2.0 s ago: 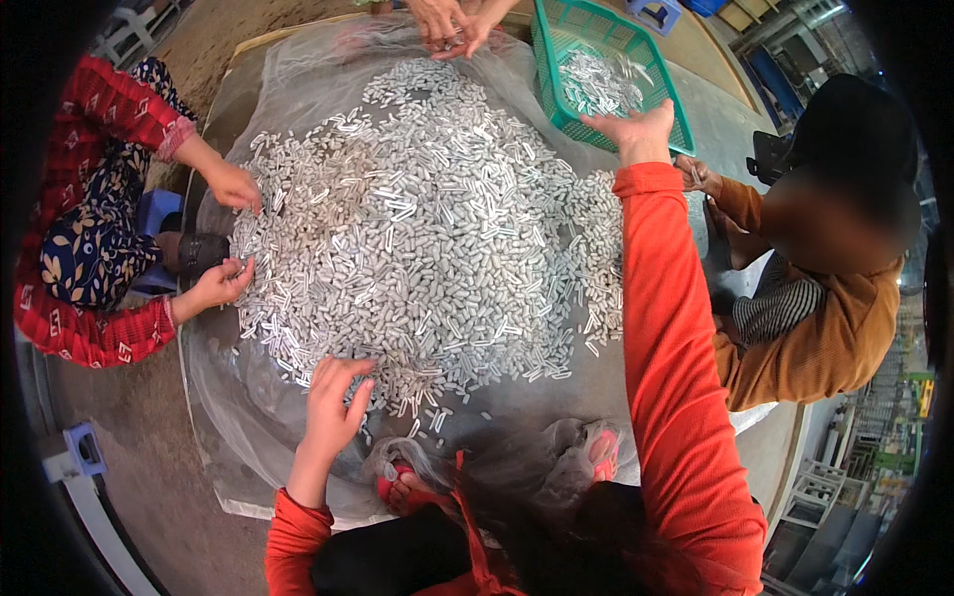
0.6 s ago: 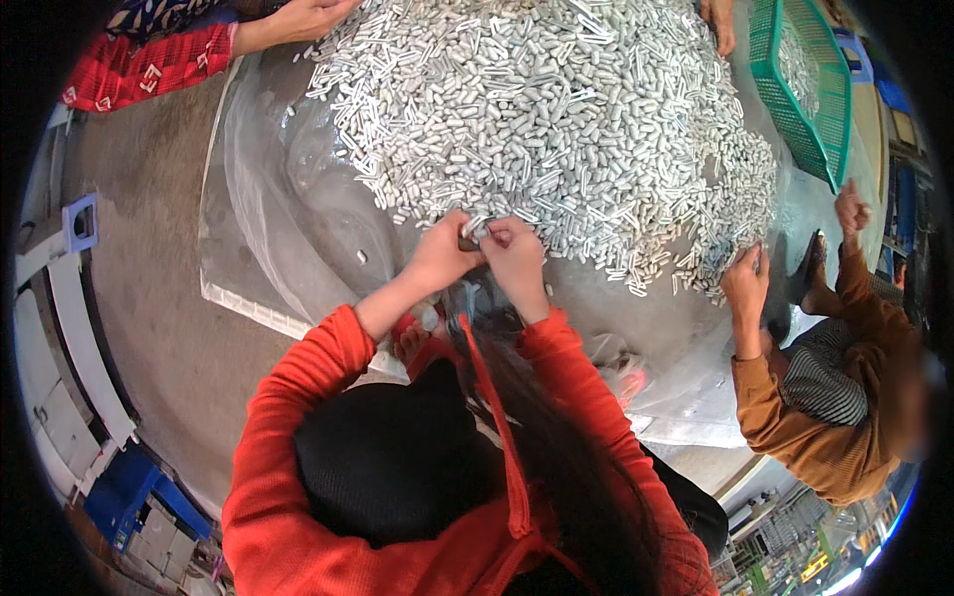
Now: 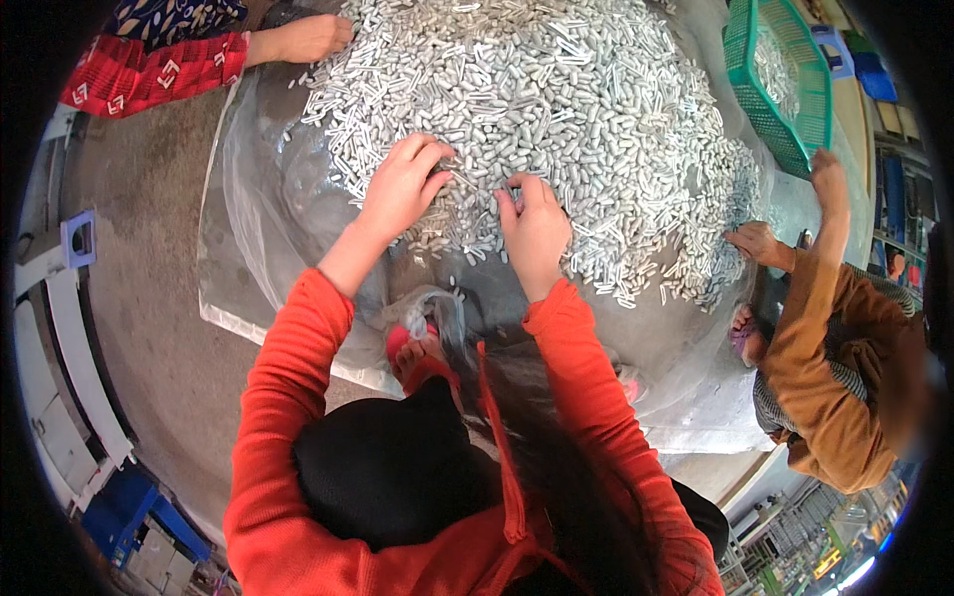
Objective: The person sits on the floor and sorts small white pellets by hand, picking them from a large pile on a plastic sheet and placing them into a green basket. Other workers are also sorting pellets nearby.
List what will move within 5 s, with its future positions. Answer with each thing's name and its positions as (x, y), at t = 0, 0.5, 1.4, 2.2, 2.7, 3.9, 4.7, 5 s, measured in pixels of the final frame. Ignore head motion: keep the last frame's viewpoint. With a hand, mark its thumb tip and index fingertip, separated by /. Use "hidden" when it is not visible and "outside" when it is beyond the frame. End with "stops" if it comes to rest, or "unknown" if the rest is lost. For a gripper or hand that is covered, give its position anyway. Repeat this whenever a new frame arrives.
handful of white pellets: hidden (563, 213) (584, 209) (515, 232) (547, 226) (507, 229) (525, 222) (520, 225)
handful of white pellets: hidden hidden (421, 169) (403, 179) (392, 186) (376, 198) (404, 234) (435, 234)
left hand: (447, 168)/(448, 151) (456, 179)/(451, 160) (441, 174)/(441, 164) (446, 185)/(448, 170) (387, 175)/(397, 174) (404, 202)/(405, 183) (410, 208)/(417, 221) (458, 240)/(439, 232)
right hand: (507, 199)/(517, 189) (555, 213)/(562, 203) (575, 211)/(584, 197) (503, 230)/(517, 224) (537, 229)/(541, 218) (479, 232)/(499, 224) (513, 224)/(514, 212) (514, 224)/(514, 215)

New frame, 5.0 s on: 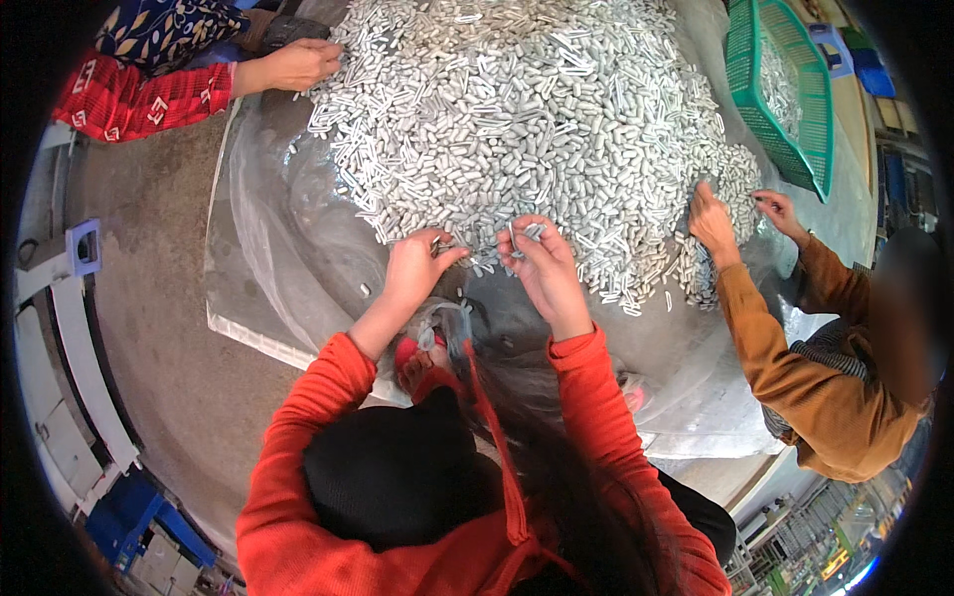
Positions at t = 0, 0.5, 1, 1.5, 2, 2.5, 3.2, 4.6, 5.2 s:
handful of white pellets: (525, 237) (485, 236) (545, 256) (551, 271) (537, 272) (519, 268) (590, 235) hidden hidden
handful of white pellets: (440, 246) (408, 241) (428, 249) (449, 247) (460, 247) (474, 248) hidden hidden hidden
left hand: (463, 251)/(444, 243) (414, 224)/(415, 216) (453, 250)/(443, 251) (457, 250)/(468, 237) (492, 256)/(510, 241) (496, 263)/(503, 252) (511, 277)/(528, 259) (452, 232)/(433, 165) (444, 271)/(409, 218)
right hand: (519, 236)/(519, 226) (478, 230)/(486, 222) (565, 250)/(554, 254) (551, 253)/(548, 248) (524, 273)/(535, 266) (529, 242)/(516, 241) (622, 217)/(609, 213) (487, 269)/(515, 255) (497, 270)/(515, 245)

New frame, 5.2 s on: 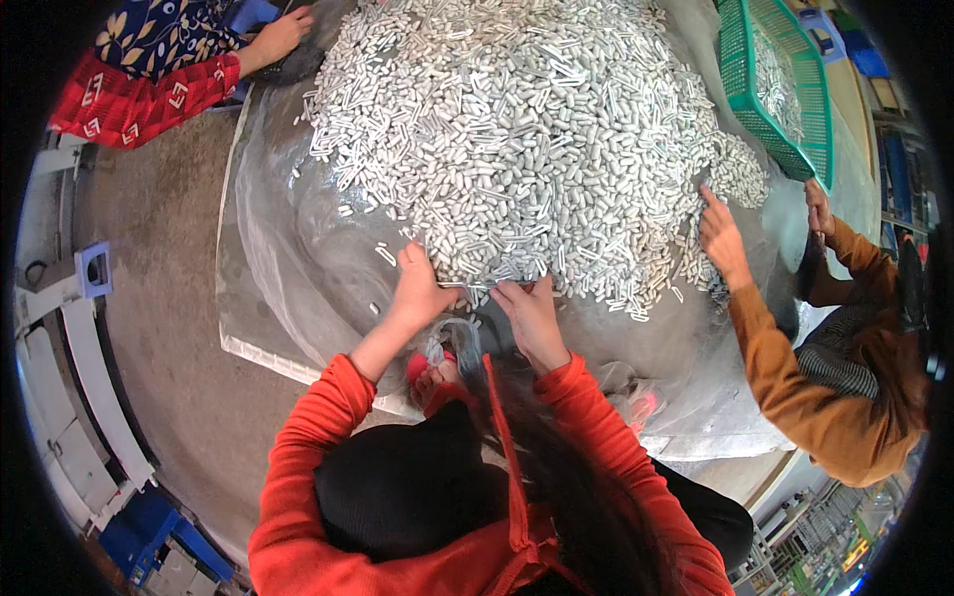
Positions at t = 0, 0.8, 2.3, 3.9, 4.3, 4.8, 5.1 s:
handful of white pellets: hidden hidden (585, 202) (552, 226) (550, 221) (550, 220) (543, 224)
left hand: (452, 286)/(415, 236) (459, 194)/(459, 177) (457, 215)/(453, 206) (506, 228)/(506, 213) (492, 209)/(494, 207) (508, 226)/(502, 218) (502, 223)/(499, 219)
right hand: (504, 283)/(521, 258) (566, 205)/(576, 182) (577, 201)/(579, 193) (546, 226)/(559, 221) stops

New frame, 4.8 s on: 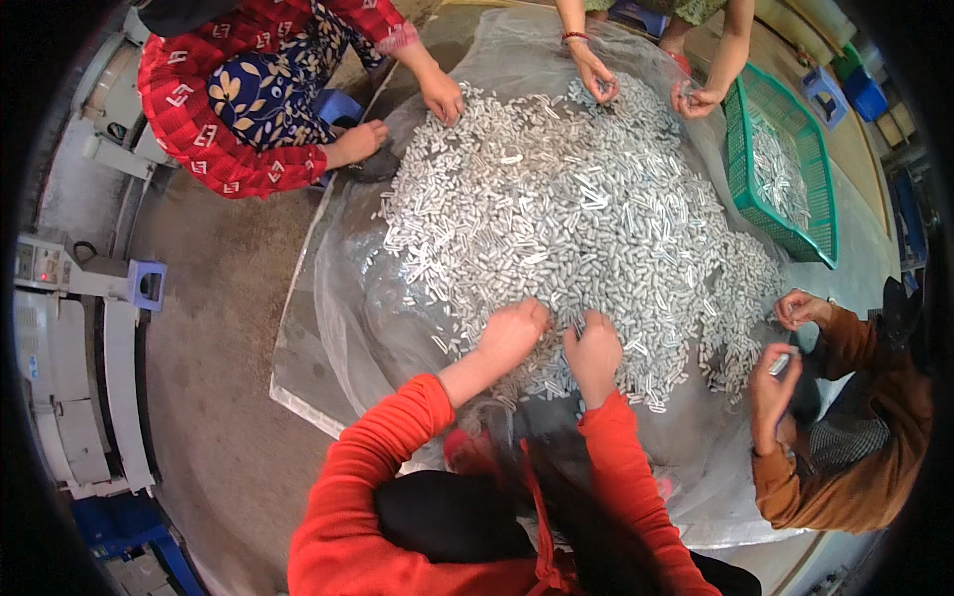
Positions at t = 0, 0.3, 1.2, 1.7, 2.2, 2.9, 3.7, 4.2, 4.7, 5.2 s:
handful of white pellets: (578, 323) (572, 327) (590, 338) (591, 337) (586, 344) (574, 344) (549, 359) (534, 368) (539, 377) (544, 382)
handful of white pellets: (520, 317) (524, 321) (433, 346) (465, 315) (467, 307) (469, 338) (464, 345) (426, 335) (442, 330) (421, 328)
left hand: (543, 327)/(538, 320) (538, 324)/(536, 321) (432, 350)/(433, 340) (472, 310)/(476, 305) (471, 296)/(469, 295) (476, 336)/(470, 331) (465, 347)/(466, 335) (440, 337)/(440, 336) (449, 333)/(433, 327) (436, 327)/(428, 337)
right hand: (572, 331)/(586, 323) (570, 329)/(582, 326) (573, 334)/(580, 328) (572, 331)/(576, 330) (582, 339)/(584, 334) (572, 341)/(571, 336) (491, 362)/(495, 360) (520, 369)/(524, 366) (523, 375)/(526, 367) (504, 373)/(512, 368)

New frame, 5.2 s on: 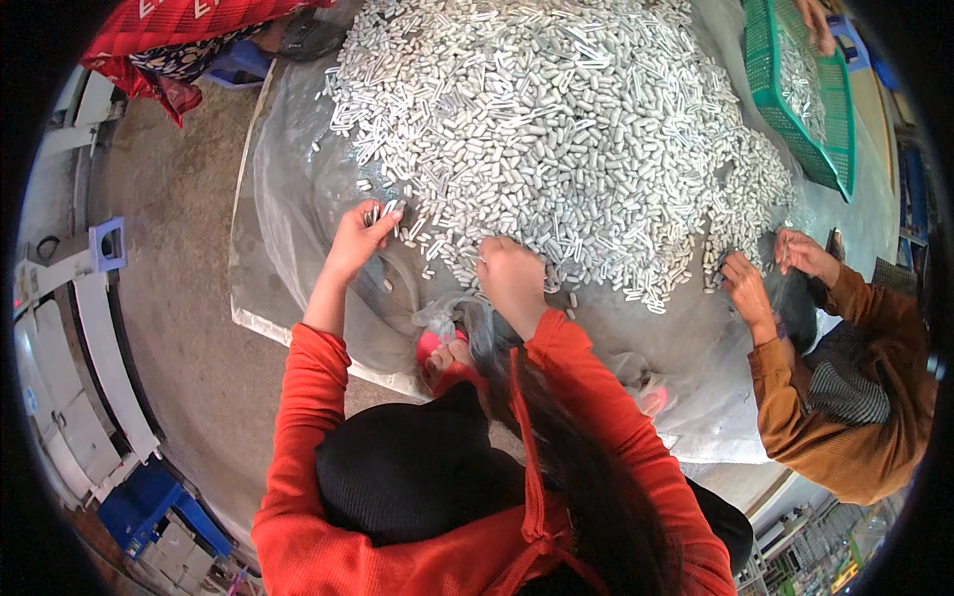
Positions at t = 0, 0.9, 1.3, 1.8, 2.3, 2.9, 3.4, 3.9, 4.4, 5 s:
handful of white pellets: (529, 272) (540, 284) (533, 285) (524, 287) (516, 277) (507, 266) (501, 263) (549, 273) (612, 270) (571, 238)
handful of white pellets: (380, 215) (374, 233) (412, 241) (414, 237) (408, 229) (400, 219) (365, 208) (410, 218) (385, 223) (408, 223)
left hand: (398, 212)/(390, 224) (386, 223)/(388, 216) (425, 247)/(420, 240) (425, 244)/(426, 234) (420, 238)/(403, 231) (408, 223)/(401, 213) (383, 207)/(379, 210) (423, 217)/(406, 221) (394, 223)/(398, 218) (416, 229)/(411, 223)
right hand: (481, 261)/(490, 254) (518, 292)/(522, 279) (506, 286)/(508, 280) (514, 290)/(512, 273) (490, 306)/(494, 300) (489, 273)/(494, 263) (484, 266)/(490, 262) (554, 269)/(543, 255) (604, 255)/(602, 254) (553, 230)/(564, 227)

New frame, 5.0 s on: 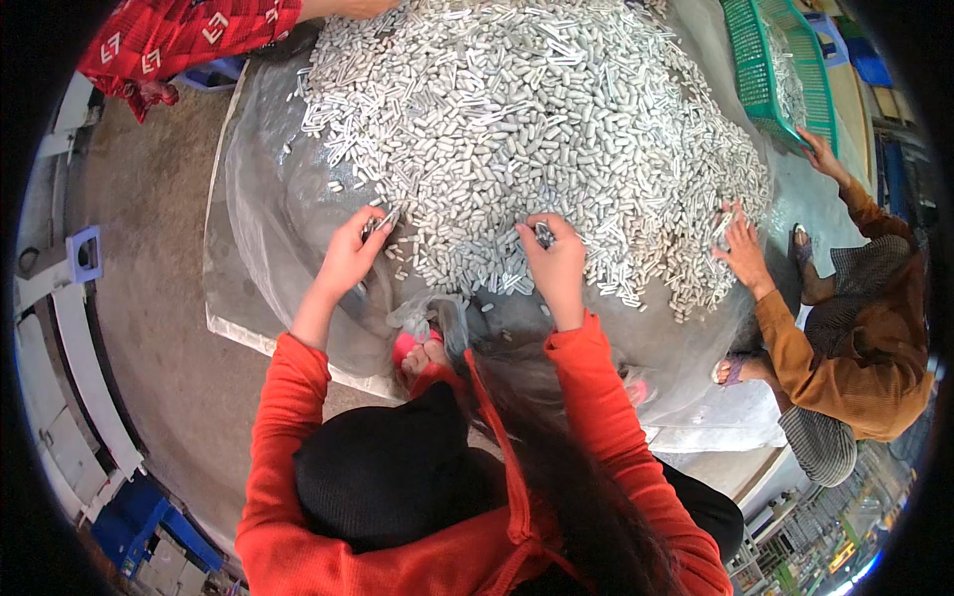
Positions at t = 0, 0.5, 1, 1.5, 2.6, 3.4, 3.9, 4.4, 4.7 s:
handful of white pellets: (543, 234) (495, 259) (580, 277) (548, 251) (581, 283) (519, 293) (527, 288) (511, 259) (519, 276)
handful of white pellets: (379, 223) (463, 266) (473, 225) (465, 226) hidden (455, 258) (488, 275) (473, 264) hidden
left hand: (387, 230)/(382, 224) (476, 278)/(475, 265) (496, 229)/(488, 225) (479, 232)/(476, 219) (497, 265)/(505, 258) (481, 270)/(486, 260) (479, 278)/(488, 264) (491, 276)/(481, 257) (532, 286)/(529, 261)
right hand: (524, 226)/(535, 223) (507, 235)/(495, 236) (585, 263)/(584, 265) (529, 247)/(545, 242) (589, 274)/(574, 269) (518, 299)/(524, 281) (517, 285)/(520, 274) (517, 232)/(502, 226) (527, 221)/(495, 218)

